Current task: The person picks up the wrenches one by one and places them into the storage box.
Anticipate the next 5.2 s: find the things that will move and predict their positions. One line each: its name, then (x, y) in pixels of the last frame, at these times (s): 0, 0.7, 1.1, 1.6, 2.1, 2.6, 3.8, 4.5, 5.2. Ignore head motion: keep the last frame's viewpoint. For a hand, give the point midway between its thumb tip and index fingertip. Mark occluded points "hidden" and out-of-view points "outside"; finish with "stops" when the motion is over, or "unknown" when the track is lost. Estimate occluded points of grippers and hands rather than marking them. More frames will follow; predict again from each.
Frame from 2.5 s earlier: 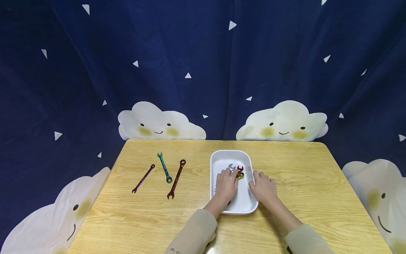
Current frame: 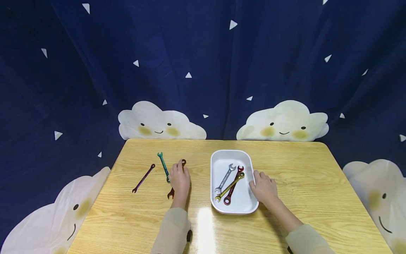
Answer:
reddish-brown combination wrench: (177, 179) (177, 179) (177, 179) (177, 178) (177, 178) (177, 178) (179, 179) (183, 176) (190, 172)

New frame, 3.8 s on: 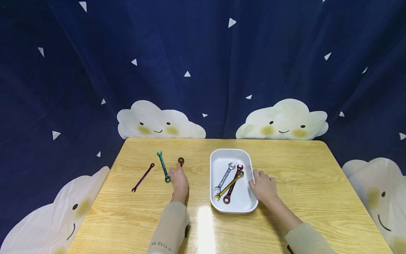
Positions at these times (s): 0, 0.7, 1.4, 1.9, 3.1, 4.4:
reddish-brown combination wrench: (178, 178) (182, 175) (189, 171) (197, 169) (213, 170) (221, 179)
left hand: (180, 168) (184, 166) (192, 161) (199, 159) (214, 159) (222, 167)

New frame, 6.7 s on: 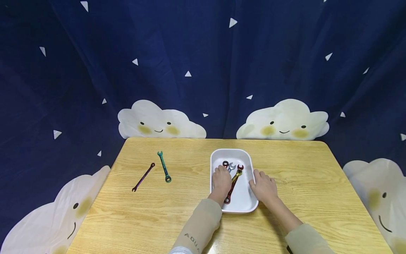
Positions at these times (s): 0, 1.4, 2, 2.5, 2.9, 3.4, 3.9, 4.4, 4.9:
left hand: (226, 172) (231, 164) (220, 162) (207, 160) (198, 160) (185, 160) (174, 160) (166, 162) (158, 165)

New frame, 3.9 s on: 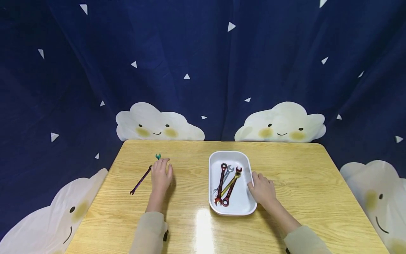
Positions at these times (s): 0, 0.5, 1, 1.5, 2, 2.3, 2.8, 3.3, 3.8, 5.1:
left hand: (172, 162) (165, 164) (156, 167) (152, 170) (149, 171) stops

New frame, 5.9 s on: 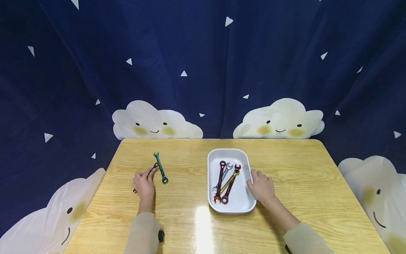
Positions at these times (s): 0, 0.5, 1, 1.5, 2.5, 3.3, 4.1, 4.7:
small purple combination wrench: (146, 177) (151, 173) (159, 168) (172, 164) (194, 161) (209, 159) (221, 160) (223, 160)
left hand: (154, 170) (159, 166) (168, 162) (180, 159) (203, 156) (218, 154) (230, 155) (233, 156)

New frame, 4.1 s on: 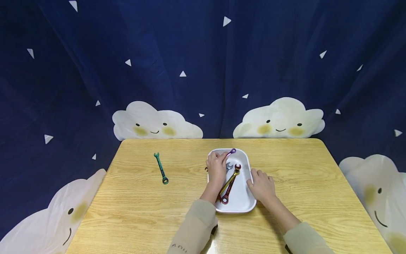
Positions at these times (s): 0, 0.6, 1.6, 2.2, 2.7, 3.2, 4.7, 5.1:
small purple combination wrench: (221, 159) (223, 160) (225, 165) (224, 170) stops
left hand: (230, 155) (232, 156) (234, 162) (233, 165) (232, 166) (233, 167) (230, 155) (225, 151)

